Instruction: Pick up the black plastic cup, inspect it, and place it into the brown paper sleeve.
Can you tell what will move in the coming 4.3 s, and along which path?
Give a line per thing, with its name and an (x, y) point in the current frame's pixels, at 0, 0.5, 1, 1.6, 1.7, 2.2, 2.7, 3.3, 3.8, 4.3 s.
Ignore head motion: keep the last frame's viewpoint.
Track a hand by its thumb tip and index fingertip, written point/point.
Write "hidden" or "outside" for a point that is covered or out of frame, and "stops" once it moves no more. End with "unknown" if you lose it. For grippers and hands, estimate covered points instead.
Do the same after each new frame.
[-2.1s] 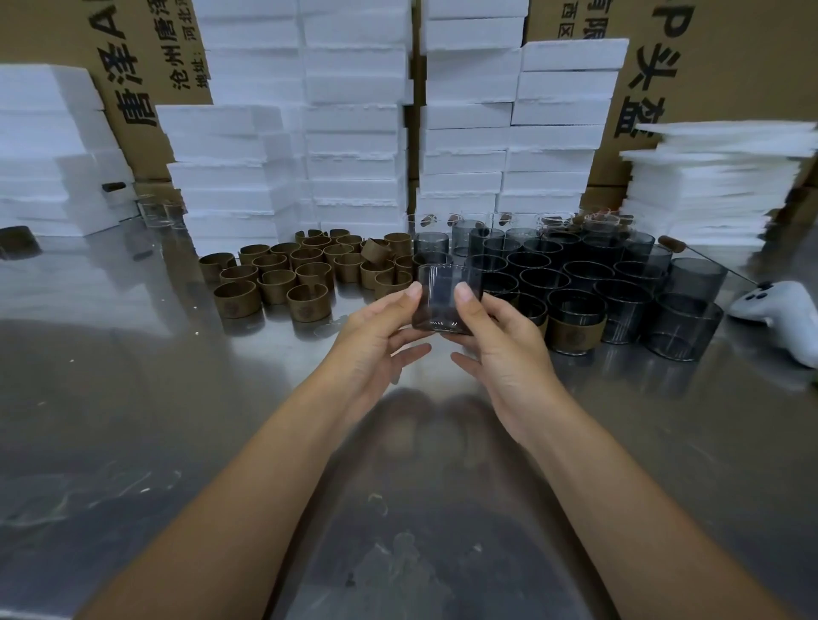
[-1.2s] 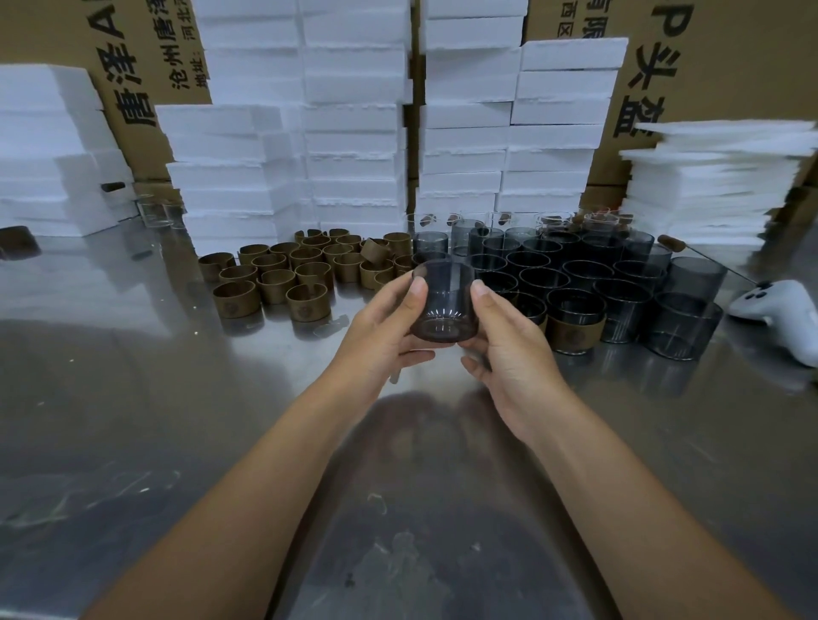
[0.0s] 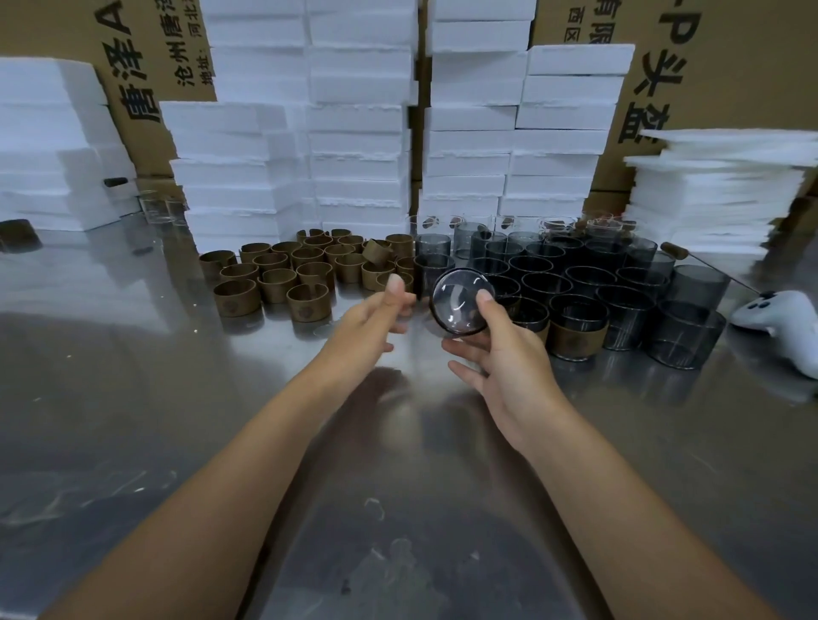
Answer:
smoky black ribbed cup: (460, 303) (442, 315) (440, 318) (438, 322) (434, 323) (449, 325) (446, 335) (445, 332) (452, 321) (455, 317)
brown paper sleeve: (309, 303) (313, 302) (310, 307) (403, 286) (411, 282) (441, 283) (454, 299) (451, 298) (456, 294) (456, 291)
left hand: (402, 278)/(424, 299) (337, 312)/(306, 276) (329, 320)/(317, 305) (391, 270)/(397, 273) (397, 273)/(404, 276) (448, 309)/(425, 308) (463, 331)/(450, 263) (457, 316)/(449, 261) (447, 311)/(457, 285) (438, 300)/(464, 286)
right hand: (473, 292)/(453, 312) (474, 292)/(444, 324) (467, 291)/(442, 323) (451, 297)/(432, 323) (447, 298)/(426, 322) (470, 290)/(443, 304) (492, 271)/(434, 303) (463, 293)/(434, 297) (467, 291)/(456, 290) (471, 291)/(449, 292)

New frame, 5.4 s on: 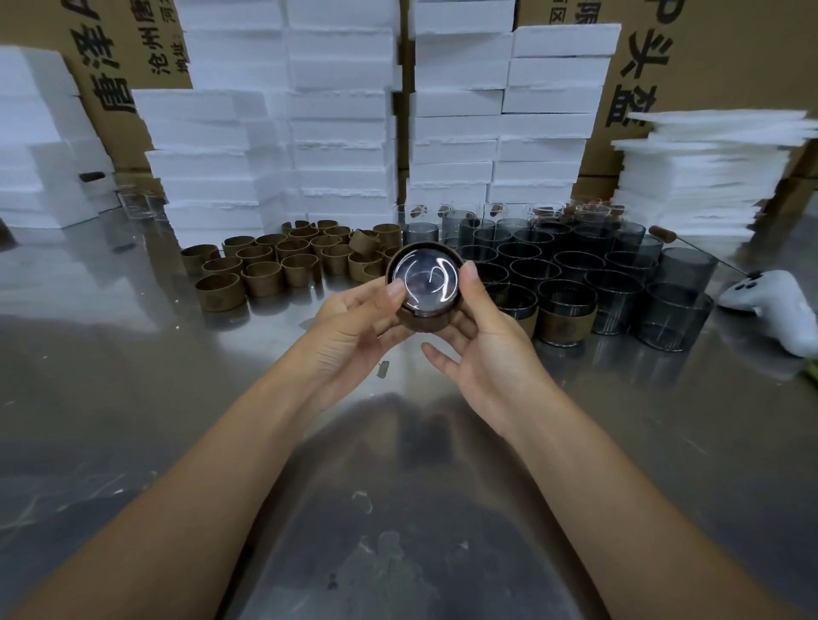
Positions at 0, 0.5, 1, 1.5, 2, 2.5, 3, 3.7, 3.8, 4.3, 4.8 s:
smoky black ribbed cup: (426, 285) (434, 293) (432, 290) (445, 307) (427, 280) (429, 331) (463, 338) (479, 307) (476, 304) (482, 297) (482, 297)
brown paper sleeve: (426, 286) (432, 302) (431, 300) (437, 287) (426, 281) (427, 337) (460, 344) (471, 312) (467, 307) (487, 307) (487, 307)
left hand: (412, 287)/(427, 282) (413, 311)/(415, 287) (412, 305)/(415, 284) (425, 317)/(412, 265) (404, 279)/(412, 255) (386, 286)/(415, 290) (371, 285)/(392, 284) (376, 284)/(395, 278) (375, 284)/(396, 280) (376, 287)/(399, 278) (374, 291)/(394, 280)
right hand: (464, 268)/(422, 282) (460, 276)/(431, 291) (458, 276)/(428, 287) (466, 274)/(423, 285) (426, 285)/(458, 234) (402, 334)/(445, 293) (435, 343)/(485, 295) (462, 309)/(501, 279) (462, 305)/(497, 279) (497, 295)/(514, 260) (638, 329)/(676, 309)

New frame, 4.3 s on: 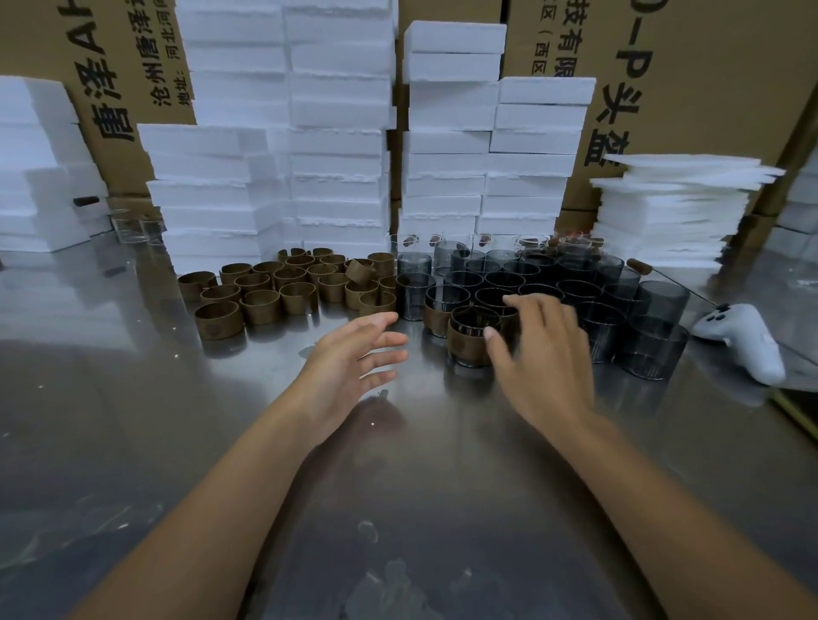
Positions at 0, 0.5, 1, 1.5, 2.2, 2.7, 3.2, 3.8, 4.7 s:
smoky black ribbed cup: (651, 348) (663, 353) (648, 309) (420, 364) (461, 352) (442, 356) (437, 366) (446, 362) (435, 363)
left hand: (379, 320)/(399, 311) (377, 324)/(395, 313) (382, 322)/(398, 312) (371, 320)/(385, 311) (437, 339)/(456, 313) (405, 325)/(425, 315) (423, 327)/(451, 313) (426, 323)/(447, 328) (419, 329)/(434, 307)
right hand: (491, 327)/(507, 294) (621, 358)/(655, 340) (601, 302)/(673, 278) (385, 379)/(414, 335) (425, 347)/(447, 329) (405, 351)/(425, 326) (395, 375)/(407, 339) (404, 361)/(425, 336) (399, 369)/(413, 333)

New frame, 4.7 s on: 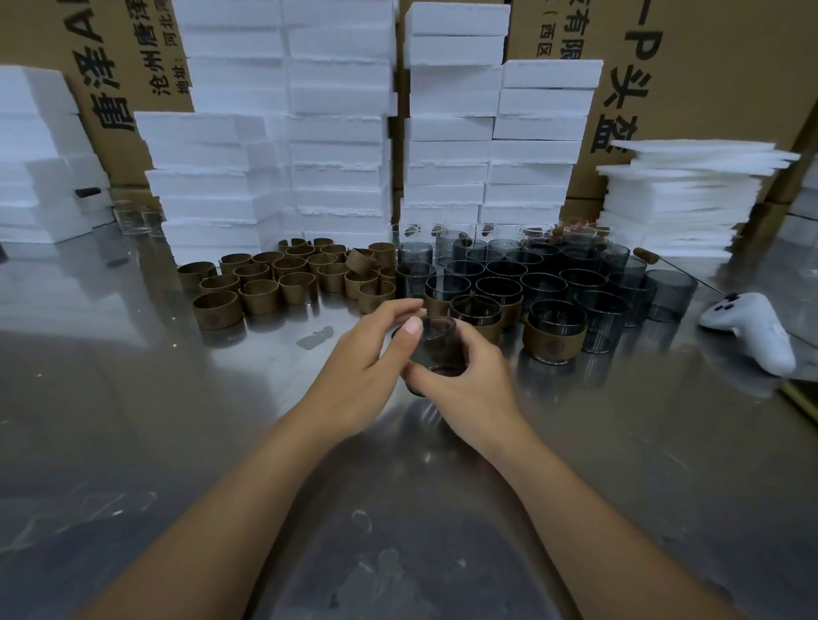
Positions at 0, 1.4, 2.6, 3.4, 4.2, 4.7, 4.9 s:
smoky black ribbed cup: (431, 352) (433, 348) (420, 335) (419, 324) (430, 324) (419, 322) (422, 324)
left hand: (414, 316)/(431, 295) (444, 329)/(426, 306) (444, 352)/(421, 302) (441, 356)/(424, 286) (438, 349)/(429, 286) (443, 348)/(423, 280) (445, 350)/(426, 281)
right hand: (395, 358)/(410, 322) (402, 353)/(417, 322) (448, 323)/(420, 327) (448, 320)/(419, 340) (454, 303)/(409, 313) (449, 305)/(397, 345) (451, 308)/(422, 333)

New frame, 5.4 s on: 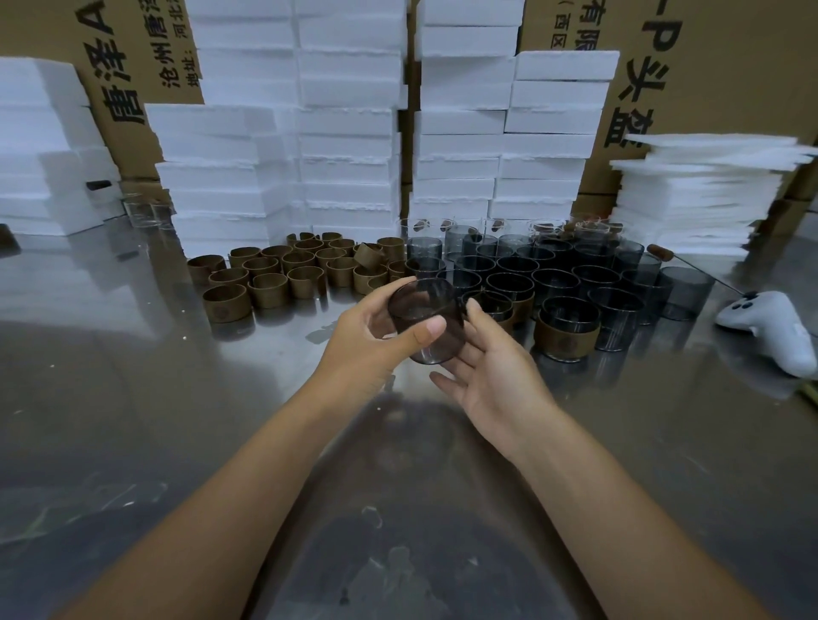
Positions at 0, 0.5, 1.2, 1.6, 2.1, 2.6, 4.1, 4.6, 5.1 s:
smoky black ribbed cup: (427, 321) (427, 320) (428, 308) (425, 307) (433, 316) (432, 305) (434, 311) (427, 305) (430, 317)
left hand: (447, 327)/(426, 280) (439, 318)/(439, 302) (416, 294)/(438, 298) (406, 294)/(437, 295) (432, 311)/(430, 303) (417, 297)/(442, 294) (421, 298)/(429, 297) (410, 296)/(422, 271) (438, 329)/(423, 290)
right hand: (457, 301)/(429, 310) (434, 303)/(419, 302) (458, 297)/(434, 291) (451, 293)/(412, 301) (428, 309)/(428, 295) (461, 289)/(423, 306) (445, 300)/(439, 300) (454, 300)/(432, 305) (457, 297)/(425, 327)

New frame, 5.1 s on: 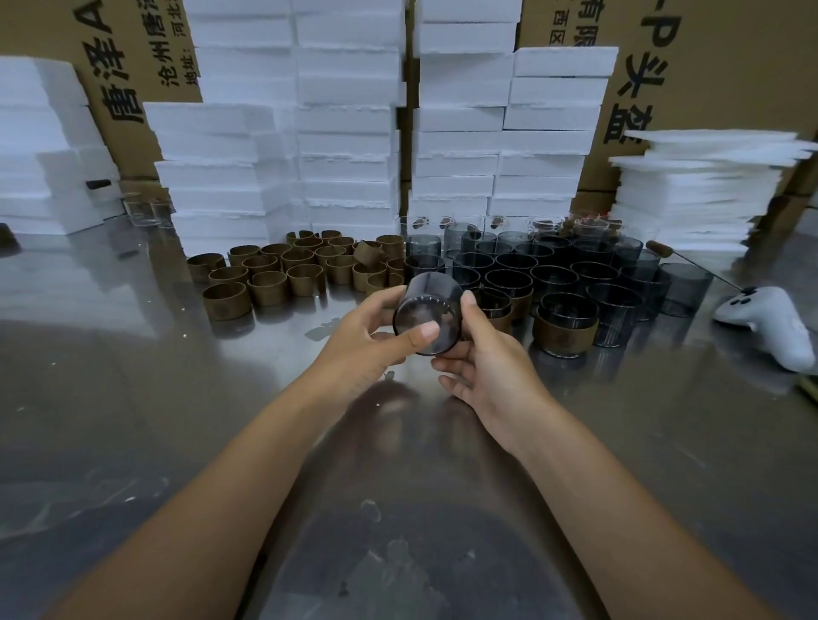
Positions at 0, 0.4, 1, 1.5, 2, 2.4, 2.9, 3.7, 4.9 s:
smoky black ribbed cup: (428, 313) (417, 304) (441, 302) (425, 317) (430, 319) (419, 325) (425, 335) (434, 329) (438, 313)
brown paper sleeve: (226, 300) (226, 300) (226, 300) (227, 299) (376, 260) (406, 276) (422, 289) (439, 297) (441, 289)
left hand: (435, 325)/(421, 287) (421, 303)/(419, 304) (327, 276)/(337, 286) (244, 314)/(231, 299) (368, 265)/(371, 266) (405, 277)/(400, 271) (439, 308)/(412, 252) (452, 310)/(440, 257) (425, 298)/(442, 283)
right hand: (455, 293)/(424, 324) (421, 308)/(417, 314) (449, 299)/(436, 312) (445, 297)/(424, 324) (441, 303)/(425, 321) (434, 297)/(413, 309) (451, 292)/(420, 313) (458, 290)/(420, 296) (470, 281)/(432, 292)

